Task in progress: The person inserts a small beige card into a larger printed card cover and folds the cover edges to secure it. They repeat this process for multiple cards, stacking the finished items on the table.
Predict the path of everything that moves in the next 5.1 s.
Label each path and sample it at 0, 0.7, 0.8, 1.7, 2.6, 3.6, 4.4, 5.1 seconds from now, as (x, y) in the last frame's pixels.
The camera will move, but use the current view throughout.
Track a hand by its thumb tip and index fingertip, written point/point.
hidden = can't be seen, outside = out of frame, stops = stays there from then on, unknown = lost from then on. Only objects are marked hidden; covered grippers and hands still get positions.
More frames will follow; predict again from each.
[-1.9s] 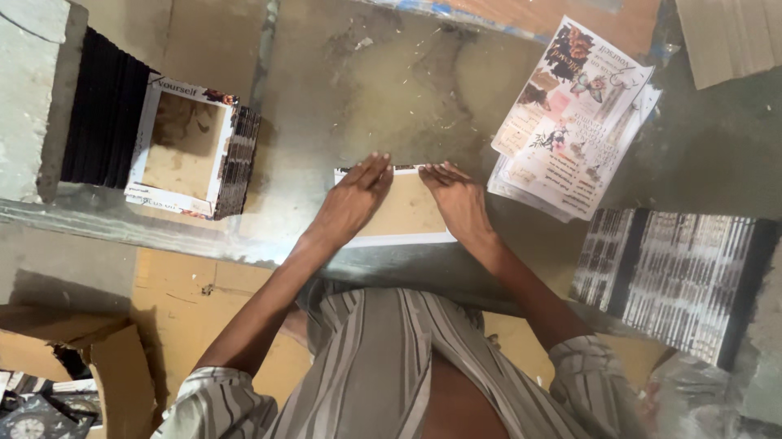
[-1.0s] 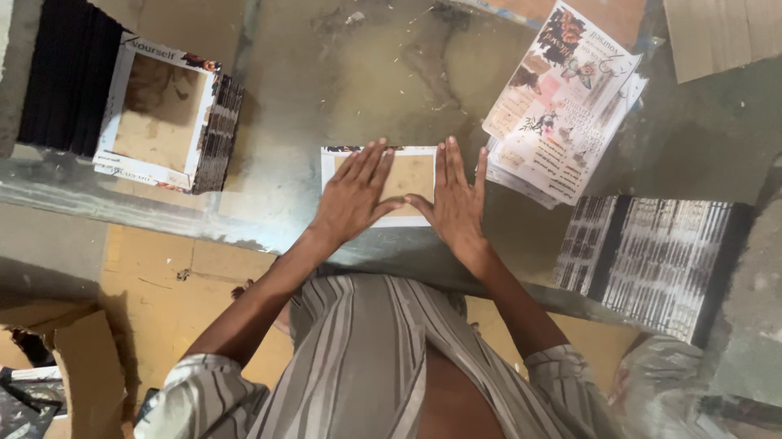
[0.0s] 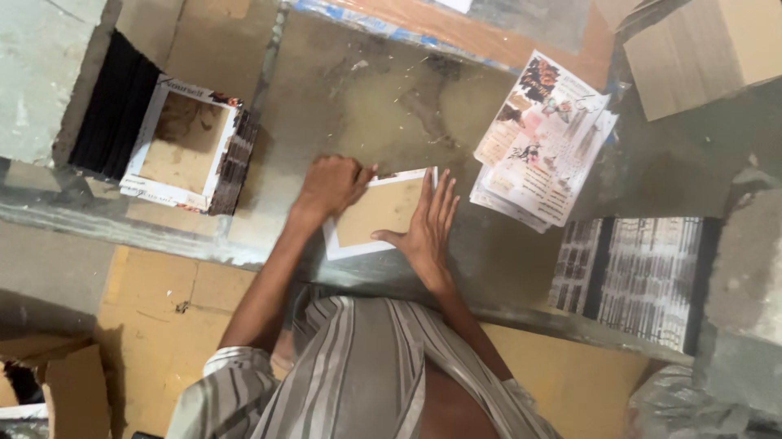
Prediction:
beige card with printed floral cover: (381, 213) (388, 229) (387, 232) (389, 215) (390, 214) (380, 212) (378, 211) (383, 203)
left hand: (375, 169)/(353, 181) (349, 183)/(362, 153) (364, 215)/(380, 194) (368, 213)/(379, 192) (367, 217)/(376, 196) (381, 267)/(377, 220) (375, 182)/(356, 180) (347, 147)/(364, 154)
right hand: (371, 236)/(438, 174) (423, 232)/(428, 213) (420, 229)/(425, 206) (420, 205)/(410, 189) (392, 230)/(430, 185) (377, 247)/(386, 202) (373, 246)/(393, 206) (426, 150)/(415, 158)

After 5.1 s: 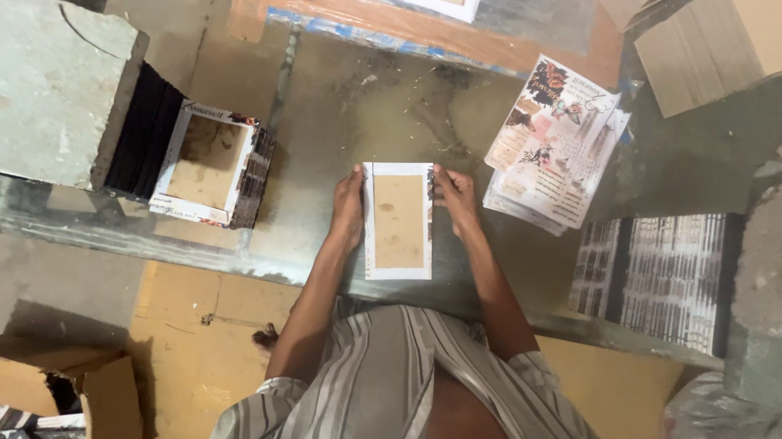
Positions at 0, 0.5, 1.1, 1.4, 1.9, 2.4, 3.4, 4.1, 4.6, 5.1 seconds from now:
beige card with printed floral cover: (398, 221) (399, 213) (392, 219) (393, 224) (386, 224) (382, 227) (381, 236) (380, 239) (423, 222) (409, 229)
left hand: (362, 167)/(379, 174) (369, 161)/(380, 170) (373, 170)/(375, 168) (376, 199)/(376, 160) (371, 206)/(383, 185) (350, 88)/(353, 72) (385, 102)/(383, 82) (400, 171)/(383, 171) (387, 235)/(391, 233) (379, 185)/(396, 193)
right hand: (439, 168)/(429, 176) (434, 166)/(430, 172) (419, 181)/(423, 169) (414, 187)/(413, 178) (398, 212)/(395, 177) (396, 210)/(396, 185) (383, 242)/(441, 186) (379, 267)/(432, 201) (446, 203)/(451, 186) (456, 190)/(438, 197)

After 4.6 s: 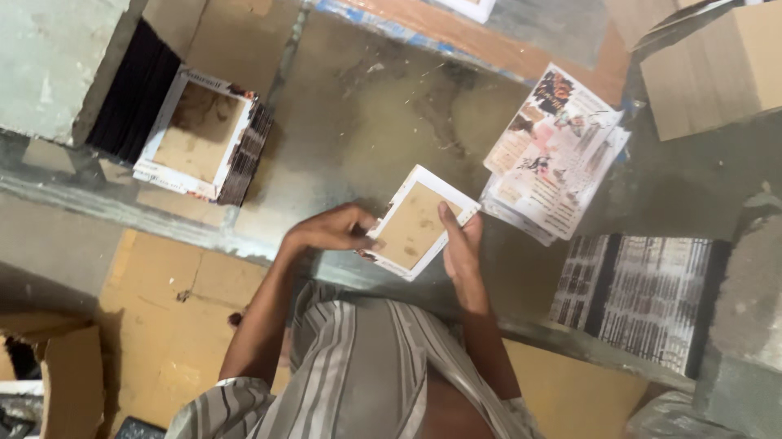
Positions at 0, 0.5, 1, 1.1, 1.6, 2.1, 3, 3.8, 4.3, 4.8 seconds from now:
beige card with printed floral cover: (419, 223) (404, 229) (404, 237) (398, 242) (395, 237) (388, 243) (372, 243) (212, 148) (179, 165) (171, 157)
beige card with printed floral cover: (553, 148) (553, 148) (553, 148) (553, 148) (553, 148) (553, 148) (553, 148) (568, 145) (447, 218) (414, 246)
left hand: (381, 233)/(385, 232) (377, 183)/(394, 192) (384, 198)/(389, 192) (377, 202)/(383, 193) (384, 227)/(396, 209) (420, 177)/(433, 153) (397, 202)/(375, 201) (246, 178)/(209, 144) (407, 211)/(409, 137) (213, 214)/(185, 158)
right hand: (442, 206)/(448, 190) (453, 194)/(435, 200) (428, 207)/(426, 199) (422, 213)/(423, 202) (402, 238)/(403, 198) (394, 235)/(414, 209) (374, 278)/(421, 220) (505, 154)/(516, 143) (518, 201)/(522, 192) (469, 218)/(465, 216)

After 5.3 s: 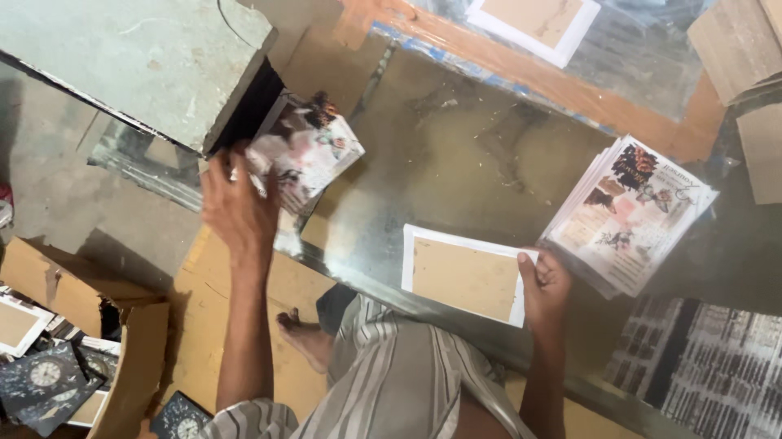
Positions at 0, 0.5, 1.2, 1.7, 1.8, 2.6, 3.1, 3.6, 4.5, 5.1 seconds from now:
beige card with printed floral cover: (305, 149) (363, 167) (293, 134) (306, 147) stops
beige card with printed floral cover: (468, 276) (463, 272) (463, 273) (469, 276) (470, 275) (455, 237) (450, 232) (458, 237) (488, 224) (478, 292)
left hand: (275, 170)/(242, 147) (345, 207)/(314, 145) (315, 176)/(273, 137) (422, 254)/(434, 209) (434, 266)/(458, 241) (438, 208)/(445, 204) (408, 210)/(413, 204) (440, 237)/(431, 195) (440, 224)/(438, 215) (438, 272)/(466, 258)
right hand: (523, 254)/(518, 250) (520, 255)/(514, 251) (518, 254)/(512, 251) (521, 252)/(518, 249) (522, 251)/(515, 249) (489, 220)/(488, 211) (444, 244)/(471, 207) (446, 253)/(505, 218) (476, 263)/(480, 244) (484, 277)/(489, 261)

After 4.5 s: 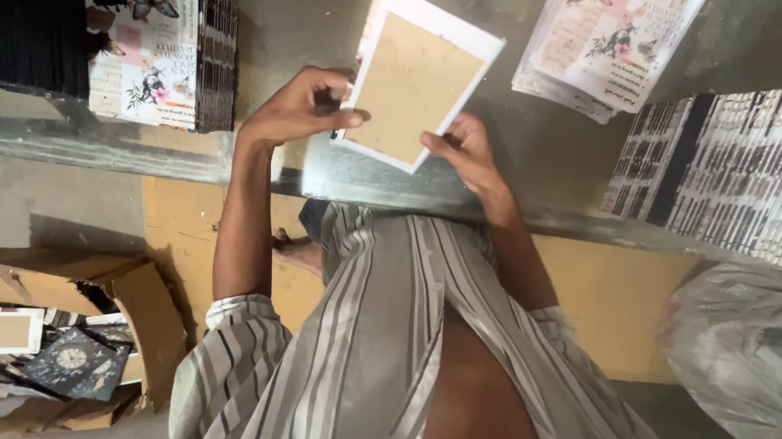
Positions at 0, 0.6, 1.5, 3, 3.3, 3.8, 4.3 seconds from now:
beige card with printed floral cover: (413, 83) (430, 172) (403, 141) (422, 110) (419, 96) (392, 12) outside
left hand: (358, 106)/(356, 94) (383, 164)/(411, 136) (368, 146)/(377, 113) (396, 162)/(398, 154) (376, 127)/(381, 123) outside outside
right hand: (424, 137)/(425, 113) (435, 151)/(438, 130) (443, 120)/(429, 102) (455, 114)/(464, 96) (465, 104)/(466, 92) (480, 148)/(493, 125) (488, 138)/(522, 89)

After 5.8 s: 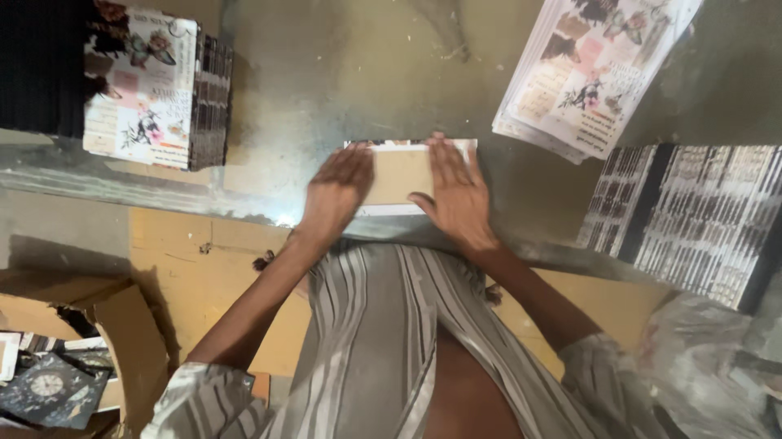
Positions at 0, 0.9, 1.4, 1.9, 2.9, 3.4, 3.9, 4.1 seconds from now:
beige card with printed floral cover: (406, 177) (420, 167) (416, 175) (415, 176) (406, 188) (405, 186) (398, 191) (398, 185)
left hand: (359, 178)/(365, 152) (396, 163)/(407, 163) (384, 110)/(401, 117) (394, 120)/(401, 118) (394, 165)/(406, 143) unknown
right hand: (406, 197)/(435, 141) (440, 172)/(458, 137) (461, 118)/(449, 117) (447, 125)/(449, 117) (413, 183)/(418, 131) (412, 182)/(425, 148) (404, 178)/(457, 154) (402, 180)/(454, 159)

